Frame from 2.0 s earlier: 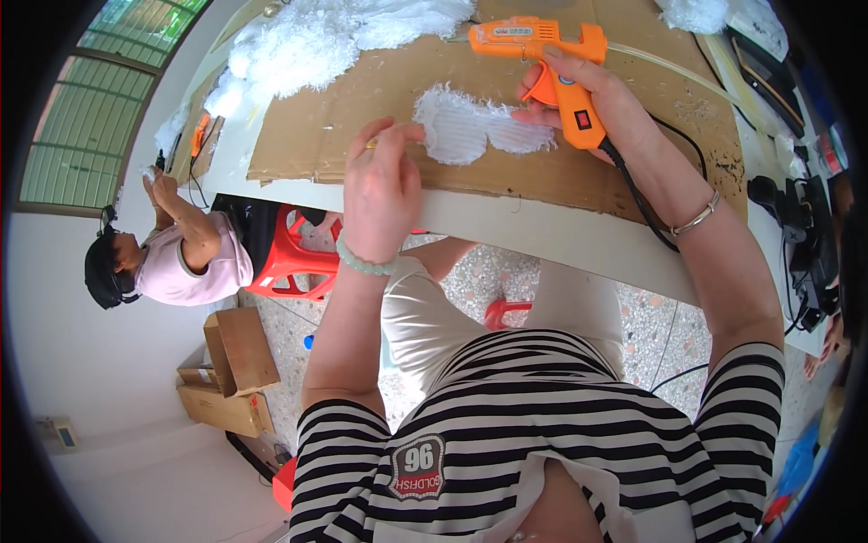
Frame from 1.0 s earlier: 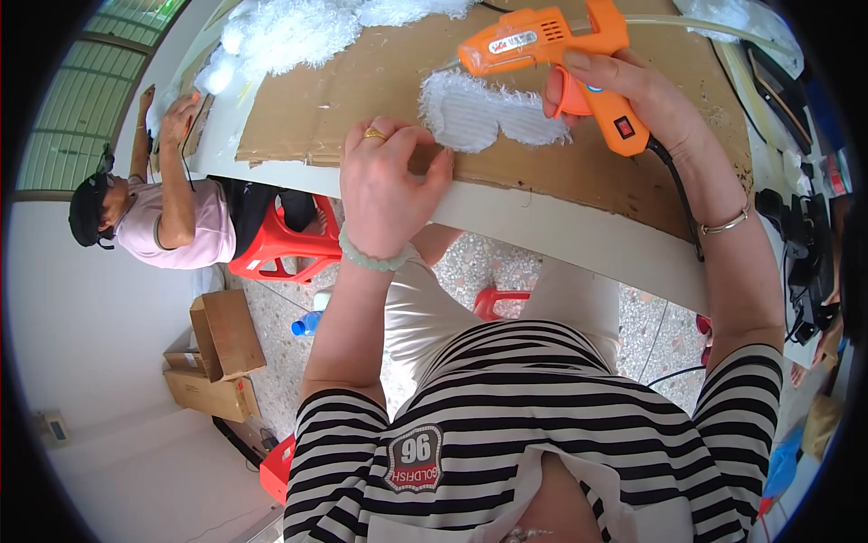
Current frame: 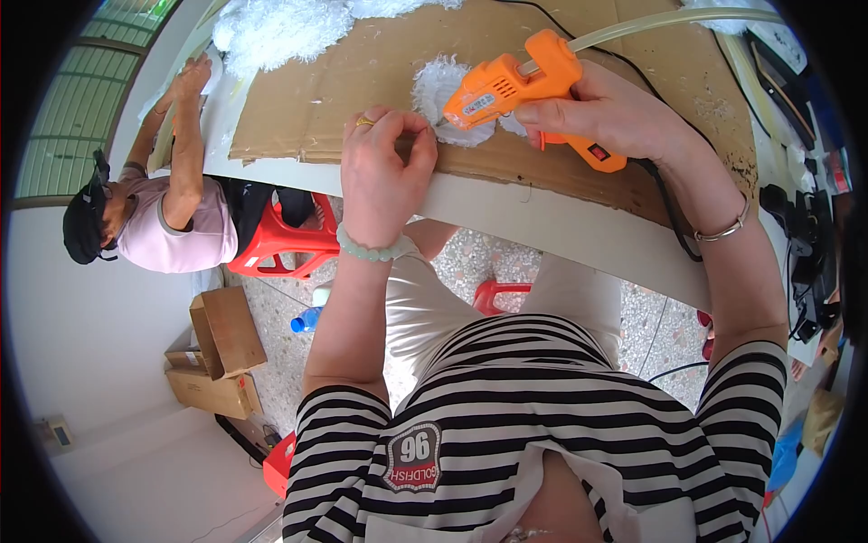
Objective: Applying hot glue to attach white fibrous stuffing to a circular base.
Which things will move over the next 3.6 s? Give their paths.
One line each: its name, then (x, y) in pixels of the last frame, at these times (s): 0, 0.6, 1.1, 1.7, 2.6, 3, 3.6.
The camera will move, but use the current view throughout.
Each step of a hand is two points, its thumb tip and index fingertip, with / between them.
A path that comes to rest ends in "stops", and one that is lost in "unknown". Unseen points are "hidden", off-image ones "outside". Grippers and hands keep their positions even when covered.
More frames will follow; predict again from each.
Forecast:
orange hot glue gun: (532, 92) (527, 94) (534, 91) (524, 90) (583, 19) (577, 28) (577, 31)
white furry fabric piece: (454, 100) (454, 100) (454, 100) (454, 100) (454, 100) (490, 98) (489, 99)
left hand: (421, 134)/(422, 135) (420, 131)/(421, 130) (412, 130)/(411, 128) (420, 133)/(420, 133) (420, 140)/(416, 133) (436, 109)/(433, 108) (442, 133)/(437, 132)
right hand: (517, 113)/(529, 126) (520, 131)/(545, 132) (526, 127)/(546, 128) (515, 122)/(530, 121) (582, 1)/(553, 29) (572, 4)/(545, 30) (572, 13)/(544, 36)

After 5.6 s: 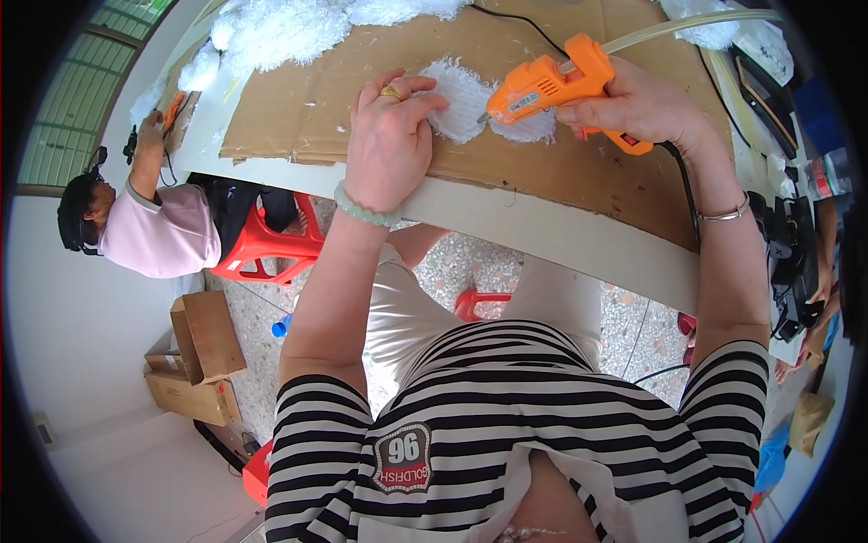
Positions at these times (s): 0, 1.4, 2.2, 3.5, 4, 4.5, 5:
orange hot glue gun: (567, 88) (563, 84) (570, 36) (564, 45) stops
right hand: (560, 118)/(552, 99) (556, 109)/(563, 108) (578, 28)/(547, 45) (553, 40)/(524, 47) (553, 40)/(530, 58) stops

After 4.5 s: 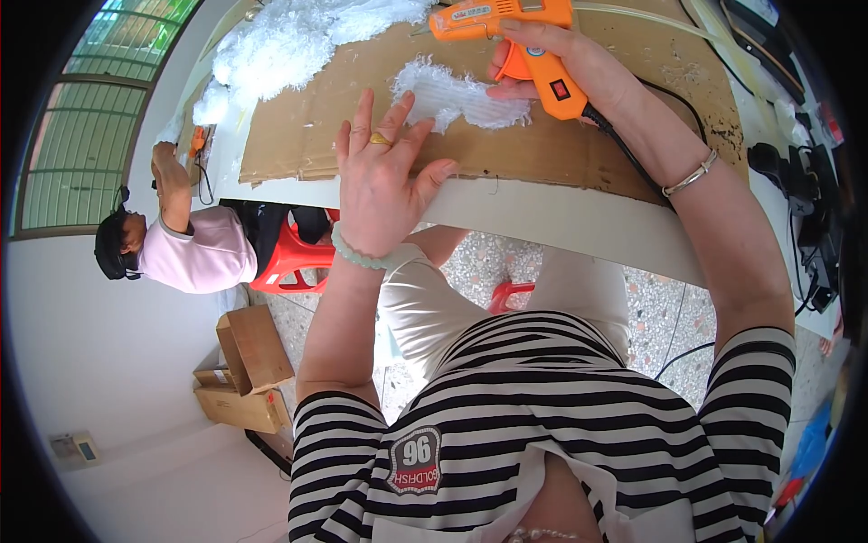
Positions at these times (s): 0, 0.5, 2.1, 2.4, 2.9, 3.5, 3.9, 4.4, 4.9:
orange hot glue gun: (522, 30) (521, 29) (599, 9) (627, 59) (618, 81) (609, 80) (609, 84) (605, 90) (594, 94)
white furry fabric piece: (457, 98) (455, 96) (474, 96) stops
left hand: (451, 164)/(422, 120) (451, 160)/(417, 119) (448, 107)/(457, 95) (454, 111)/(469, 95) (456, 116)/(473, 102) (458, 115)/(475, 100) (457, 116)/(475, 101) (449, 111)/(474, 95) (446, 109)/(474, 93)
right hand: (503, 26)/(492, 45) (503, 27)/(492, 46) outside (626, 57)/(617, 92) (607, 106)/(595, 87) (602, 102)/(604, 103) (604, 106)/(607, 113) (601, 117)/(609, 117) (590, 128)/(593, 115)

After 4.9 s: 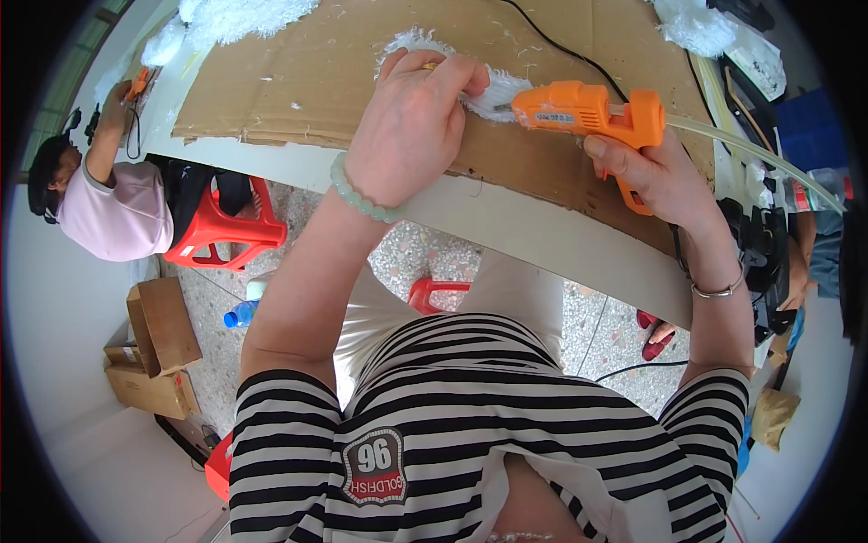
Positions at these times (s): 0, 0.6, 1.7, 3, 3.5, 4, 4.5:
orange hot glue gun: (598, 118) (581, 113) (565, 100) (652, 84) stops
white furry fabric piece: (481, 86) (483, 84) (463, 79) (476, 74) (463, 74) (489, 72) (462, 74)
left hand: (437, 92)/(474, 83) (434, 88)/(474, 77) (421, 82)/(451, 63) (453, 84)/(456, 74) (439, 53)/(447, 42) (479, 87)/(478, 70) (462, 81)/(474, 51)
right hand: (589, 150)/(586, 137) (573, 145)/(574, 136) (558, 129)/(567, 125) (659, 80)/(627, 107) (659, 79)/(622, 99) (666, 78)/(623, 111) (662, 78)/(620, 112)

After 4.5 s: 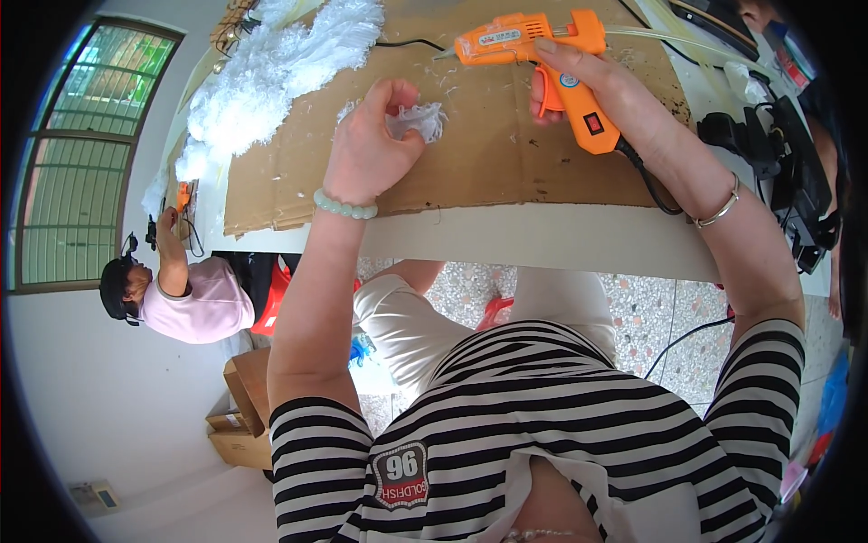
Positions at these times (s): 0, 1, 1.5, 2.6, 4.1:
orange hot glue gun: (542, 52) (575, 27) (573, 28) (568, 32) (566, 35)
white furry fabric piece: (408, 122) (419, 130) (429, 130) (408, 124) (401, 128)
left hand: (411, 128)/(408, 99) (410, 137)/(434, 115) (414, 133)/(428, 123) (408, 115)/(402, 108) (374, 118)/(381, 117)
right hand: (540, 35)/(536, 90) (575, 8)/(552, 39) (570, 19)/(554, 56) (568, 24)/(551, 56) (566, 25)/(548, 52)

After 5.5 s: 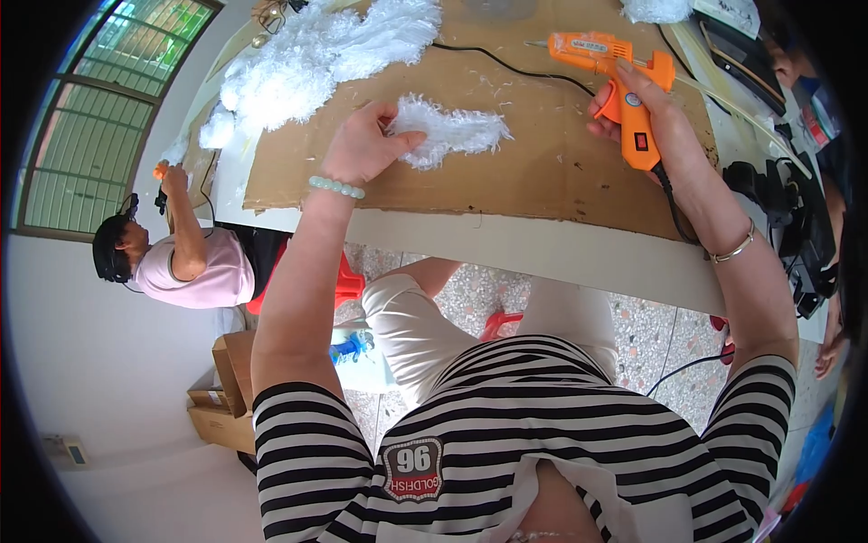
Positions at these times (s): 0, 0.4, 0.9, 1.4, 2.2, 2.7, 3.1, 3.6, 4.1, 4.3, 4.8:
white furry fabric piece: (446, 132) (451, 131) (256, 73) (263, 74) hidden hidden hidden hidden hidden hidden hidden
left hand: (419, 138)/(392, 115) (413, 121)/(407, 92) (241, 83)/(220, 88) (223, 68)/(231, 79) (379, 141)/(395, 130) (399, 172)/(378, 180) (380, 182)/(369, 186) (358, 189)/(359, 181) (371, 183)/(378, 186) (385, 187)/(381, 191) (398, 197)/(392, 189)
right hand: (619, 61)/(600, 88) (620, 62)/(600, 88) (623, 63)/(603, 83) (640, 65)/(617, 102) (623, 62)/(601, 84) (621, 65)/(600, 82) (626, 61)/(605, 88) stops

